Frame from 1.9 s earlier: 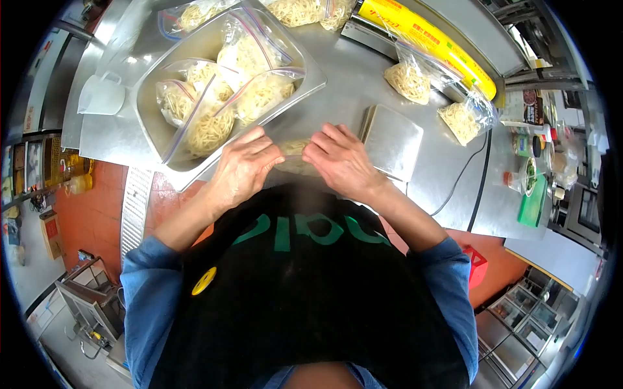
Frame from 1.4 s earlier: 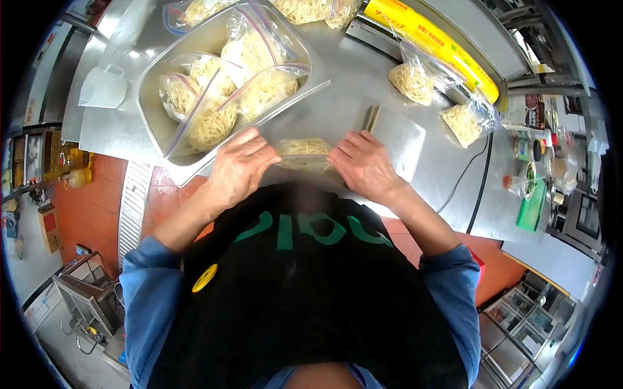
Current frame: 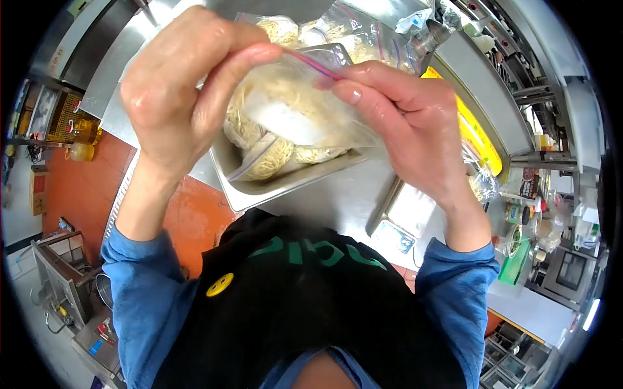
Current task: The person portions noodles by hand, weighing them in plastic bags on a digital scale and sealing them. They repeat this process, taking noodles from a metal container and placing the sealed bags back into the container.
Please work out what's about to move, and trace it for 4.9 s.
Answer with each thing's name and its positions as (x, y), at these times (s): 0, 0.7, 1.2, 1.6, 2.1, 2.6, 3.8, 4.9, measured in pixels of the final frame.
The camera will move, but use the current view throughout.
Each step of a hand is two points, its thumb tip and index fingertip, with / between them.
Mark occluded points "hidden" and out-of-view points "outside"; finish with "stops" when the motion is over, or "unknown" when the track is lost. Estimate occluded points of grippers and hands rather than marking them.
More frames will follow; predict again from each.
zip bag of noodles: (297, 105) (297, 151) stops
zip bag of noodles: (439, 151) (439, 151) (468, 185) (452, 228) (452, 228) (446, 230) (449, 225) (363, 212)
left hand: (266, 49)/(247, 45) (266, 147)/(264, 119) (398, 208)/(421, 176) (421, 211)/(456, 169) (450, 222)/(486, 211) (449, 228)/(452, 224) (445, 208)/(446, 204) (350, 210)/(350, 208)
right hand: (327, 91)/(316, 81) (448, 126)/(474, 116) (478, 187)/(479, 181) (465, 230)/(477, 209) (457, 234)/(464, 220) (453, 234)/(453, 230) (452, 229)/(456, 228) (367, 214)/(375, 214)

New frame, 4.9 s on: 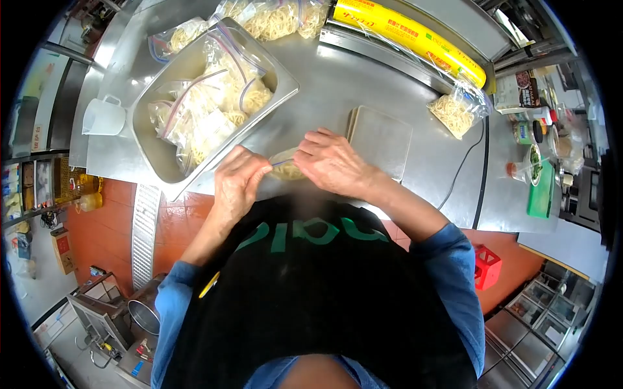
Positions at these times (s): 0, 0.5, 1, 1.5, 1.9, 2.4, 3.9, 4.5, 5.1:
zip bag of noodles: (286, 165) (282, 171) (298, 163) (295, 162) (286, 162) (162, 70) (210, 89) stops
zip bag of noodles: (311, 18) (311, 18) (311, 18) (311, 18) (311, 18) hidden (364, 47) (402, 139) (407, 143)
left hand: (270, 168)/(266, 166) (271, 171)/(268, 169) (264, 173)/(259, 170) (261, 173)/(256, 171) (239, 157)/(229, 153) (99, 50)/(99, 46) (237, 139)/(238, 130) (378, 117)/(394, 95) (378, 147)/(396, 98)
right hand: (300, 167)/(309, 164) (289, 172)/(293, 170) (336, 158)/(336, 157) (356, 145)/(357, 130) (313, 142)/(327, 139) (168, 43)/(171, 40) (390, 15)/(395, 14) (420, 160)/(423, 143) (423, 170)/(448, 136)

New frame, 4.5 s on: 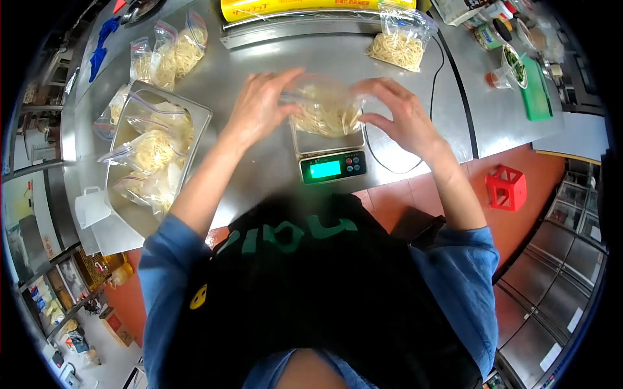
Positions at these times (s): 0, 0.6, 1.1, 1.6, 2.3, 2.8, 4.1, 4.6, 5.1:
zip bag of noodles: (326, 110) (330, 112) (330, 112) (326, 114) (328, 121) (335, 119) stops
pinch of noodle strands: hidden hidden hidden hidden hidden hidden (492, 48) (513, 42) (499, 32)
left hand: (297, 99)/(300, 68) (309, 128)/(305, 69) (300, 89)/(293, 59) (303, 106)/(310, 93) (311, 132)/(314, 127) (306, 117)/(308, 76) (394, 27)/(390, 21) (392, 17)/(398, 14) (395, 15)/(397, 13)
right hand: (365, 119)/(356, 100) (378, 126)/(389, 77) (406, 110)/(423, 72) (348, 90)/(336, 75) (330, 110)/(329, 107) (346, 71)/(347, 70) (500, 39)/(491, 41) (521, 41)/(514, 43) (508, 32)/(502, 35)

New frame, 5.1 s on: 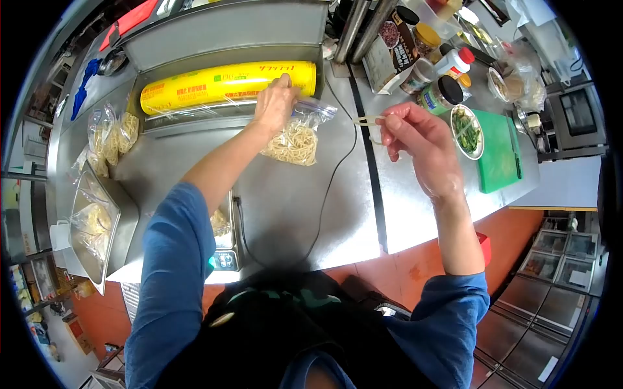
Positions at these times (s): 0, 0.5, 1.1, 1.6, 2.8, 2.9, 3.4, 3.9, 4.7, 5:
zip bag of noodles: (220, 223) (220, 223) (220, 223) (220, 223) (180, 219) (149, 223) (144, 238) (140, 240) (145, 235) (139, 245)
zip bag of noodles: (293, 141) (291, 140) (289, 142) (295, 151) (281, 139) (260, 146) (209, 213) (211, 211) (217, 207) (297, 172)
pinch of noodle strands: (370, 122) (360, 109) (353, 80) hidden hidden hidden hidden hidden hidden hidden
left hand: (291, 100)/(294, 98) (303, 114)/(302, 100) (291, 117)/(295, 109) (272, 150)/(282, 142) (147, 229)/(148, 217) (124, 234)/(122, 223) (145, 270)/(134, 257) (144, 267)/(120, 246) (152, 263)/(131, 252) (125, 259)/(123, 250)
right hand: (388, 116)/(379, 124) (379, 97)/(372, 106) (368, 71)/(358, 85) (285, 111)/(287, 116) (267, 122)/(274, 114) (237, 136)/(246, 126) (199, 213)/(178, 182) (218, 150)/(234, 124) (229, 177)/(237, 165) (283, 158)/(288, 147)

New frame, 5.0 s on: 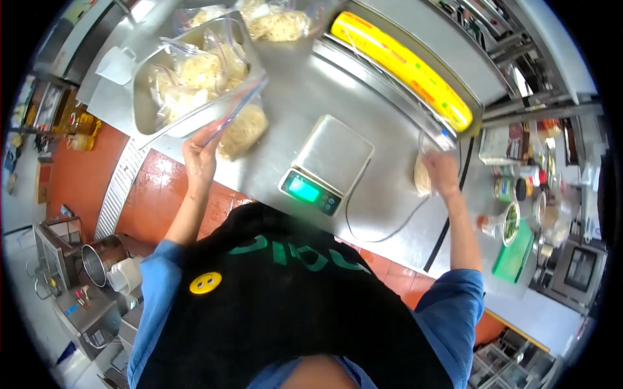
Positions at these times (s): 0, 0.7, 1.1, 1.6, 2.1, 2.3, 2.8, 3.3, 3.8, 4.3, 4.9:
zip bag of noodles: (241, 128) (230, 152) (247, 172) (242, 168) (236, 162) (235, 160) (227, 158) (229, 156) (234, 160) (238, 162) (245, 167)
left hand: (220, 129)/(223, 119) (194, 151)/(199, 114) (233, 154)/(234, 152) (218, 156)/(217, 153) (197, 143)/(197, 137) (196, 149)/(193, 146) (191, 148)/(187, 146) (193, 151)/(189, 147) (192, 148)/(189, 145) (195, 145)/(196, 135) (214, 145)/(214, 142)
right hand: (422, 157)/(427, 152) (265, 154)/(264, 156) (246, 160)/(246, 157) (236, 155)/(239, 149) (251, 165)/(252, 160) (241, 163)/(244, 151) (209, 157)/(206, 150) (207, 156)/(205, 152) (220, 162)/(216, 155) (243, 162)/(243, 160) (239, 163)/(238, 159)

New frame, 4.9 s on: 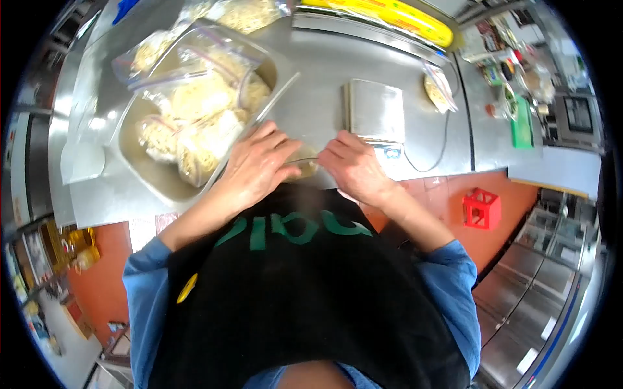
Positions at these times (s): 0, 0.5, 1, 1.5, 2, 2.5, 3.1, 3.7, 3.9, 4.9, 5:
zip bag of noodles: (304, 165) (302, 170) (319, 176) (307, 165) (305, 169) (159, 141) stops
zip bag of noodles: (438, 90) (438, 90) (438, 90) (438, 90) (438, 90) (438, 90) (436, 85) (310, 167) (325, 166) stops
left hand: (288, 161)/(290, 157) (305, 159)/(305, 156) (317, 167)/(310, 164) (273, 172)/(272, 169) (263, 160)/(226, 157) (102, 123)/(91, 106) (273, 138)/(267, 90) (290, 163)/(294, 139) (316, 161)/(317, 146) (317, 161)/(311, 161) (320, 162)/(314, 161)
right hand: (326, 163)/(327, 160) (322, 164)/(326, 162) (325, 161)/(332, 162) (343, 160)/(346, 151) (304, 152)/(329, 149) (238, 19)/outside (448, 82)/(449, 86) (339, 158)/(340, 145) (351, 157)/(350, 152) stops

